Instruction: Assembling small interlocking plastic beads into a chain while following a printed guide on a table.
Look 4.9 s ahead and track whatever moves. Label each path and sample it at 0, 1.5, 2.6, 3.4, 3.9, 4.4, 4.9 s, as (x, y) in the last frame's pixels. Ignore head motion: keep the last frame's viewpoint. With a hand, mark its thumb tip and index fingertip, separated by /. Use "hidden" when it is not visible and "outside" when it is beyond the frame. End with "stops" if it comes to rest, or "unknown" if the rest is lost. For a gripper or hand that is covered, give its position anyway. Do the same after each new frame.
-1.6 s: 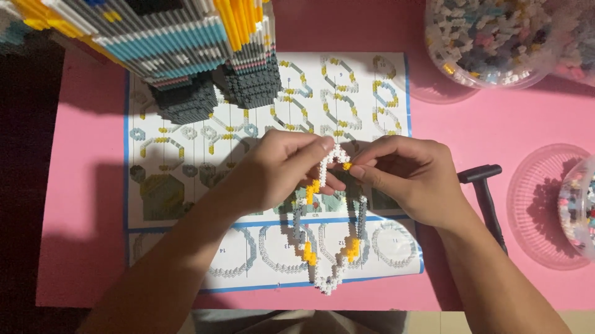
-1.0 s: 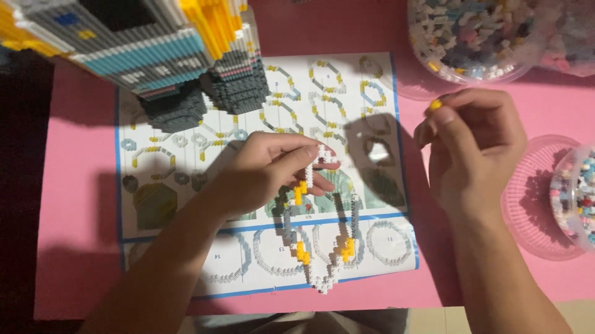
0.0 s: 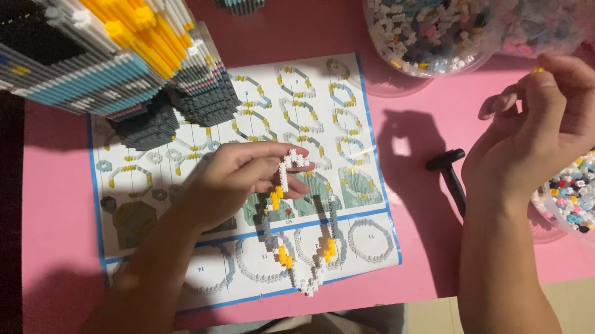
small yellow bead: (538, 71) (511, 73) (510, 74) (508, 74) (505, 75) stops
left hand: (277, 164)/(299, 154) (275, 177)/(306, 159) (275, 165)/(301, 158) (284, 162)/(301, 166) (287, 158)/(299, 176) (290, 159)/(298, 180) (293, 162)/(302, 176)
right hand: (540, 80)/(540, 70) (515, 80)/(517, 74) (514, 80)/(512, 74) (512, 80)/(509, 73) (509, 80)/(507, 75) stops

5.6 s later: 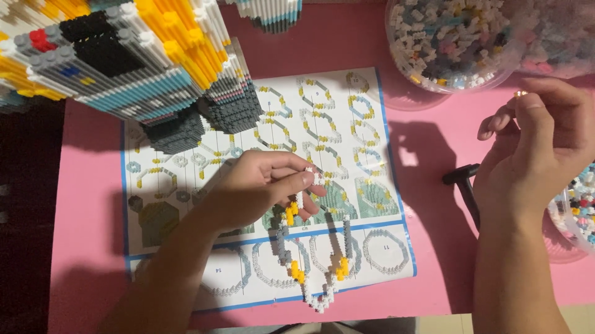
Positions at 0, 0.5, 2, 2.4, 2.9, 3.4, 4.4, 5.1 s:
white, yellow and gray bead chain: (313, 241) (288, 231) (285, 221) (277, 218) (295, 181) (275, 169) stops
small yellow bead: (520, 94) (387, 101) (359, 96) (368, 88) (375, 88) (384, 82) (381, 85) (380, 86)
left hand: (313, 177)/(320, 188) (295, 157)/(297, 160) (283, 158)/(305, 154) (293, 166)/(299, 164) (299, 168)/(317, 167) (293, 194)/(319, 173) (288, 194)/(306, 175) (286, 193)/(299, 183)
right hand: (527, 100)/(525, 95) (389, 103)/(378, 101) (372, 88)/(351, 95) (379, 78)/(365, 94) (388, 77)/(369, 95) (397, 70)/(379, 90) (393, 71)/(377, 94) (392, 73)/(375, 94)

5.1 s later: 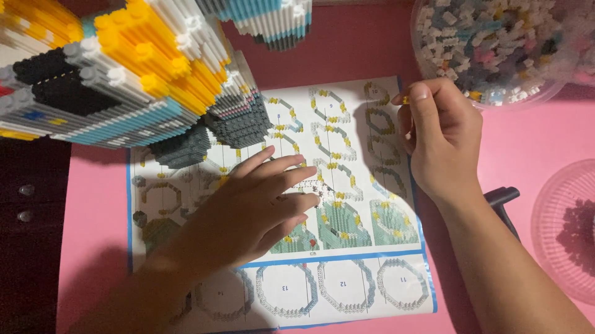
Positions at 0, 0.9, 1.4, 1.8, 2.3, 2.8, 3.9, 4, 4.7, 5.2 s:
white, yellow and gray bead chain: (288, 190) (278, 191) (249, 224) (248, 229) (267, 258) (266, 270) (277, 264) (281, 267) (282, 264) (263, 266)
small yellow bead: (405, 99) (403, 100) (401, 99) (400, 101) (389, 106) (336, 213) (334, 211) (336, 210) (344, 216) (427, 184)
left hand: (296, 214)/(310, 205) (318, 213)/(314, 199) (246, 185)/(260, 168) (237, 174)/(260, 165) (289, 203)/(296, 183) (295, 216)/(300, 221) (297, 208)/(295, 216) (297, 208)/(293, 217) (293, 201)/(294, 215) (286, 199)/(290, 209)
right hand: (421, 85)/(399, 107) (416, 85)/(398, 108) (416, 86)/(398, 108) (414, 86)/(397, 110) (400, 95)/(388, 109) (308, 223)/(300, 228) (307, 217)/(301, 223) (310, 219)/(301, 223) (311, 230)/(308, 232) (443, 158)/(483, 186)

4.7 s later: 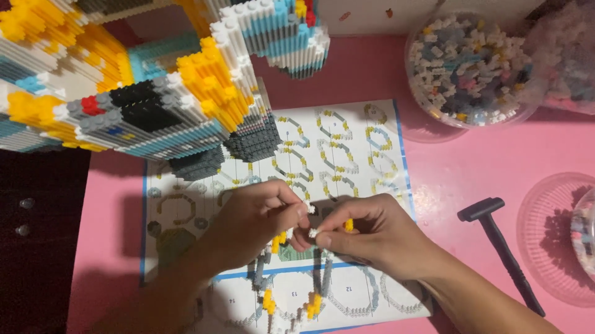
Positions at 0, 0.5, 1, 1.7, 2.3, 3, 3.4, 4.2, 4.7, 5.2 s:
white, yellow and gray bead chain: (293, 271) (275, 273) (273, 276) (266, 273) (263, 270) (280, 259) (285, 258) (304, 260) (314, 267) (317, 266)
small yellow bead: (350, 225) (423, 196) (488, 170) (469, 173) stops
small white bead: (313, 233) hidden hidden (456, 163) stops
small white bead: hidden hidden hidden hidden hidden (315, 219) (320, 220) (322, 229) (329, 222) (330, 219)
left hand: (302, 211)/(303, 224) (297, 209)/(300, 219) (297, 207)/(302, 216) (287, 202)/(290, 208) (289, 197)/(295, 208) (301, 197)/(299, 214) (298, 209)/(305, 208) (315, 216)/(317, 214) (320, 226)/(319, 217) (314, 212)/(324, 214)
right hand: (320, 238)/(317, 240) (436, 172)/(472, 197) (459, 166)/(482, 184) outside unknown

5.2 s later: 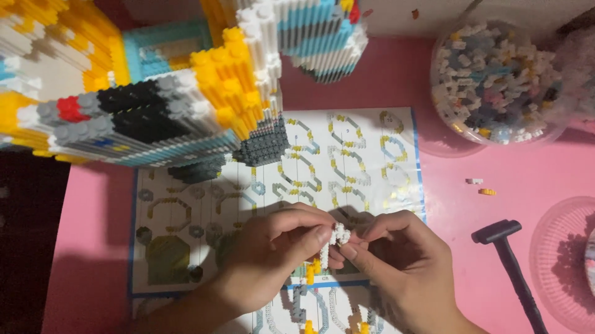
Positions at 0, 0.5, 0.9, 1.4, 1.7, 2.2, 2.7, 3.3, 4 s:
white, yellow and gray bead chain: (327, 290) (332, 293) (334, 295) (335, 296) (334, 296) (329, 299) (323, 302) (321, 303) (311, 302)
small white bead: (344, 238) (345, 244) (347, 246) (349, 248) (349, 249) (346, 252) (336, 255) hidden hidden
left hand: (325, 229)/(334, 230) (324, 235)/(332, 239) (326, 239)/(333, 241) (327, 241)/(337, 240) (327, 242)/(336, 241) (329, 246)/(337, 250) (331, 258)/(332, 249) (328, 257)/(329, 256) (320, 250)/(319, 256)
right hand: (347, 251)/(365, 244) (347, 253)/(366, 254) (347, 255)/(368, 256) (350, 258)/(372, 259) (348, 261)/(374, 262) (347, 267)/(380, 267) (342, 271)/(370, 274) (339, 275)/(368, 279) (565, 144)/(557, 163)

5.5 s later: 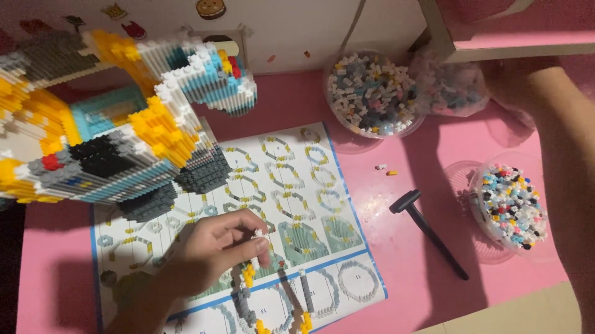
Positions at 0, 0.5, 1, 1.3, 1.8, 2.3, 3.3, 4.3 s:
small white bead: hidden hidden hidden hidden hidden hidden (442, 202) (280, 229)
left hand: (264, 244)/(264, 245) (263, 238)/(264, 239) (257, 241)/(268, 237) (258, 240)/(267, 237) (251, 223)/(268, 236) (254, 223)/(266, 237) (257, 223)/(268, 235) (261, 227)/(270, 232)

